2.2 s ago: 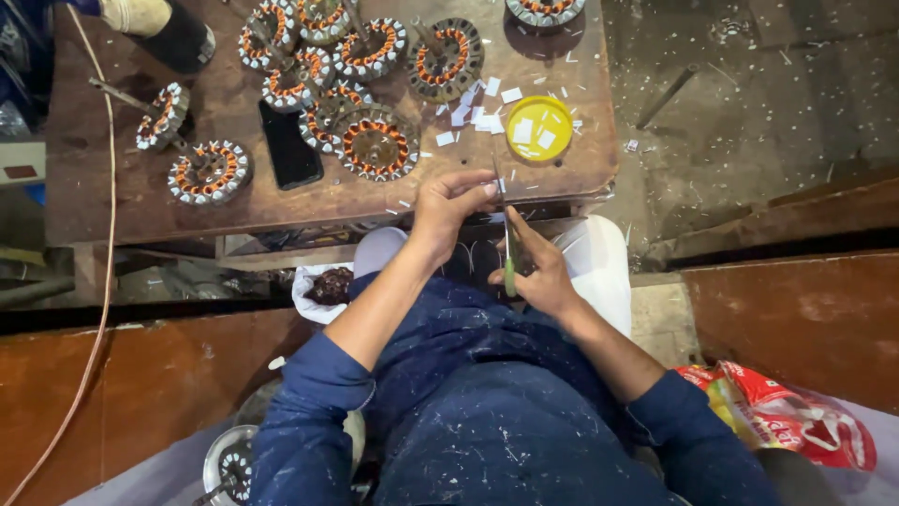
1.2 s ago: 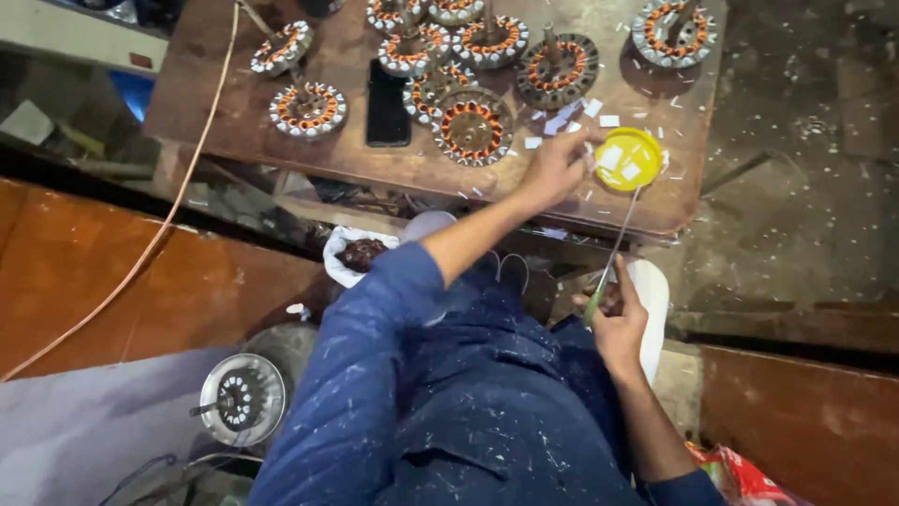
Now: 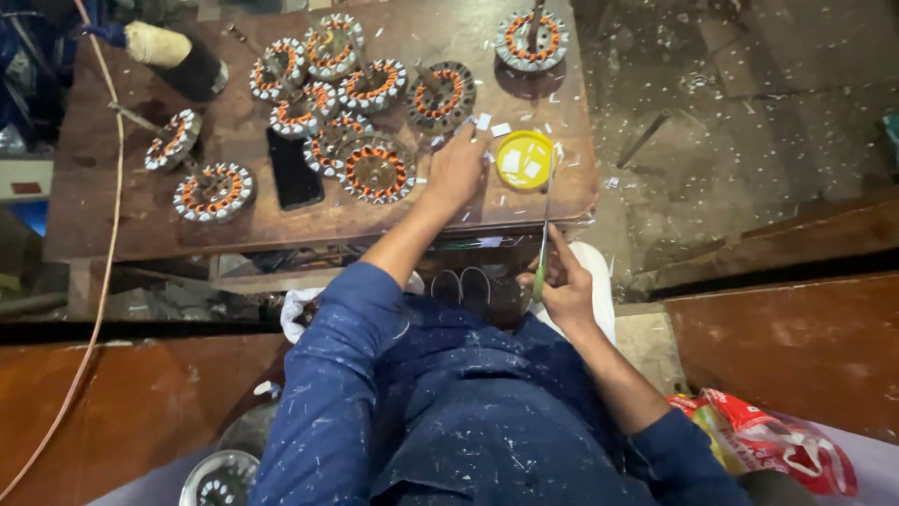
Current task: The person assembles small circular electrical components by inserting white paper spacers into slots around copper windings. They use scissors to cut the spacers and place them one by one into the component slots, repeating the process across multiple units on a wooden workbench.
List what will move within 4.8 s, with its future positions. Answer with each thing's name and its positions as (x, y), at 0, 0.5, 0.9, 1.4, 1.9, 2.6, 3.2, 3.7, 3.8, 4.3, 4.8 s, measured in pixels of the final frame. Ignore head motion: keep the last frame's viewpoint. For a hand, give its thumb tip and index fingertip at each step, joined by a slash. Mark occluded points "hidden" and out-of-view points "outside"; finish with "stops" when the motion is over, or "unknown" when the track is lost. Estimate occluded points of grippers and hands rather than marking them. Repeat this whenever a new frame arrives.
green-handled scissors: (545, 239) (531, 266) (520, 254) (498, 256) (525, 246) (505, 263) (550, 178) (562, 175) stops
copper-wound stator with shaft: (377, 170) (377, 170) (377, 170) (377, 170) (377, 170) (377, 170) (377, 170) (377, 170) (377, 170) (377, 170) (419, 162)
white paper spacer: hidden hidden (471, 168) (489, 207) hidden hidden hidden hidden hidden hidden hidden
white paper spacer: hidden hidden (504, 196) (504, 196) (504, 196) (497, 212) (493, 215) (474, 241) (470, 252) (467, 198) (420, 150)
left hand: (475, 160)/(483, 148) (468, 146)/(473, 132) (479, 170)/(483, 158) (482, 208)/(485, 195) (480, 203)/(477, 177) (487, 216)/(493, 203) (485, 220)/(487, 210) (465, 251)/(467, 237) (458, 258)/(460, 250) (363, 150)/(343, 127) (398, 144)/(399, 136)
right hand: (520, 283)/(553, 227) (511, 296)/(538, 243) (503, 292)/(527, 241) (480, 296)/(503, 227) (505, 276)/(534, 221) (490, 306)/(511, 241) (540, 222)/(552, 183) (478, 254)/(470, 247) (474, 259)/(467, 255) (470, 205)/(470, 200) (424, 168)/(427, 161)

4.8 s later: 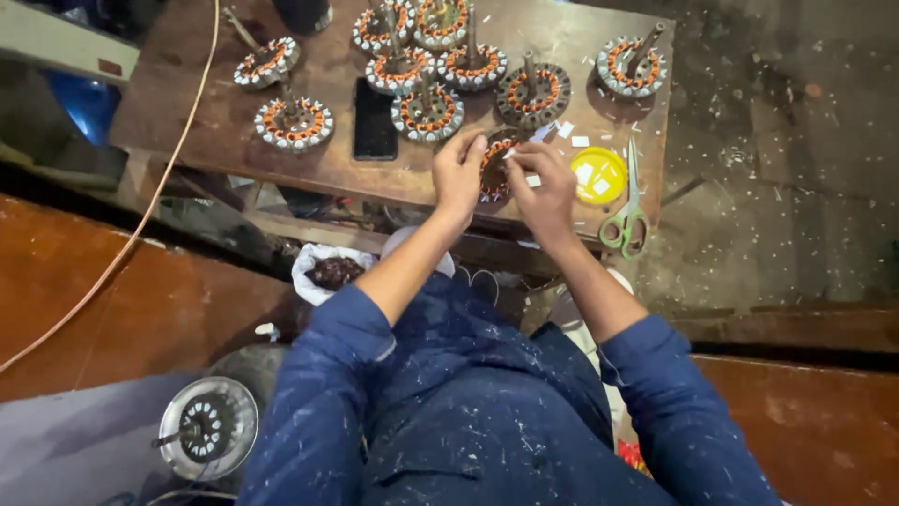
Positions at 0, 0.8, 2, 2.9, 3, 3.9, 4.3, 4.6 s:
copper-wound stator with shaft: (499, 166) (481, 186) (491, 183) (494, 177) (493, 173) (488, 171) (487, 181) (486, 179)
white paper spacer: (508, 155) (483, 160) hidden hidden hidden (504, 162) (488, 163) (489, 155)
left hand: (480, 144)/(481, 138) (479, 163)/(479, 153) (478, 164)/(467, 153) (483, 166)/(471, 159) (484, 164)/(471, 158) (481, 155)/(500, 161) (477, 164)/(476, 140) (480, 164)/(489, 148)
right hand: (511, 171)/(515, 166) (493, 162)/(490, 149) (558, 184)/(549, 170) (551, 187)/(556, 183) (550, 189)/(553, 185) (508, 174)/(511, 169) (495, 167)/(498, 163) (491, 165)/(495, 149)

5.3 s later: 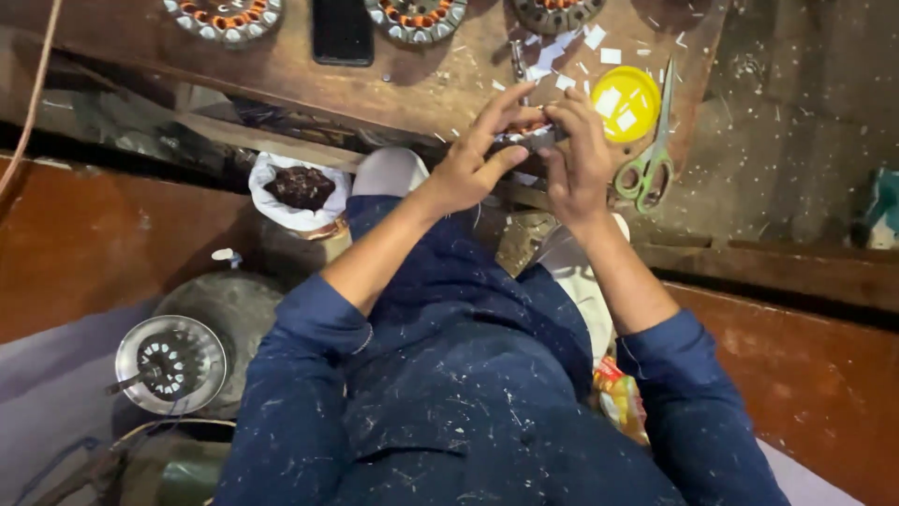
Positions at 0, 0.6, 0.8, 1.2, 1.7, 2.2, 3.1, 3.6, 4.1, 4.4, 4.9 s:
copper-wound stator with shaft: (525, 136) (483, 100) (479, 96) (478, 96) (484, 82) (477, 96) (501, 118) (510, 134) (510, 123) (484, 96) (476, 87)
white paper spacer: hidden (529, 128) (531, 117) (537, 93) (545, 54) (472, 76) (518, 98) hidden hidden hidden hidden
left hand: (526, 153)/(530, 85) (458, 68)/(466, 54) (455, 56)/(456, 51) (440, 67)/(460, 58) (446, 72)/(452, 39) (455, 77)/(467, 52) (493, 125)/(506, 86) (510, 154)/(512, 89) (503, 135)/(511, 86) (455, 72)/(466, 47) (441, 65)/(450, 50)
right hand: (555, 149)/(559, 112) (554, 118)/(549, 101) (536, 121)/(528, 111) (532, 125)/(531, 107) (559, 55)/(555, 42) (484, 77)/(489, 75) (515, 120)/(529, 74) (537, 145)/(540, 114) (531, 130)/(538, 92) (557, 93)/(554, 68) (543, 76)/(535, 59)

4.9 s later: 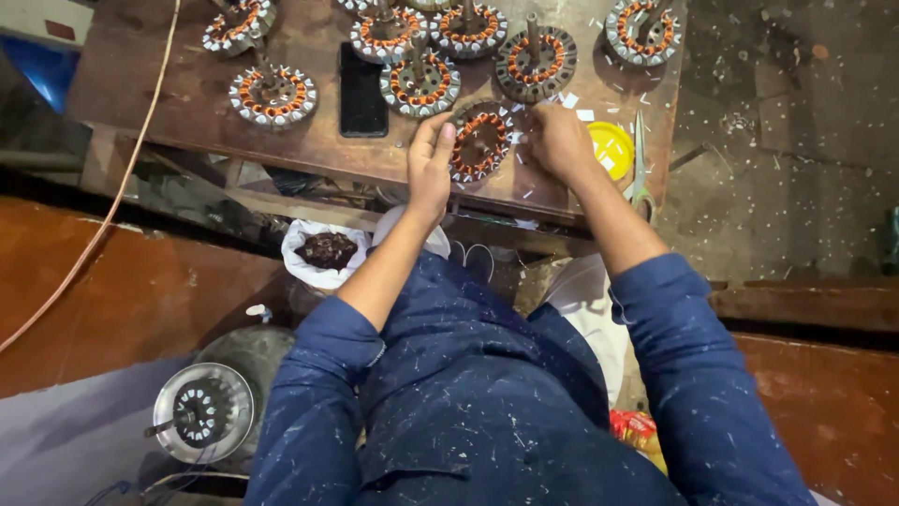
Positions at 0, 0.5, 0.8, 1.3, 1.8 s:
white paper spacer: hidden hidden (519, 128) (498, 150) (477, 123)
left hand: (447, 128)/(454, 117) (453, 127)/(455, 116) (487, 147)/(477, 108) (492, 155)/(488, 145) (457, 118)/(465, 103)
right hand: (534, 134)/(526, 120) (535, 145)/(541, 128) (529, 131)/(531, 124) (507, 151)/(497, 146) (485, 130)/(489, 126)

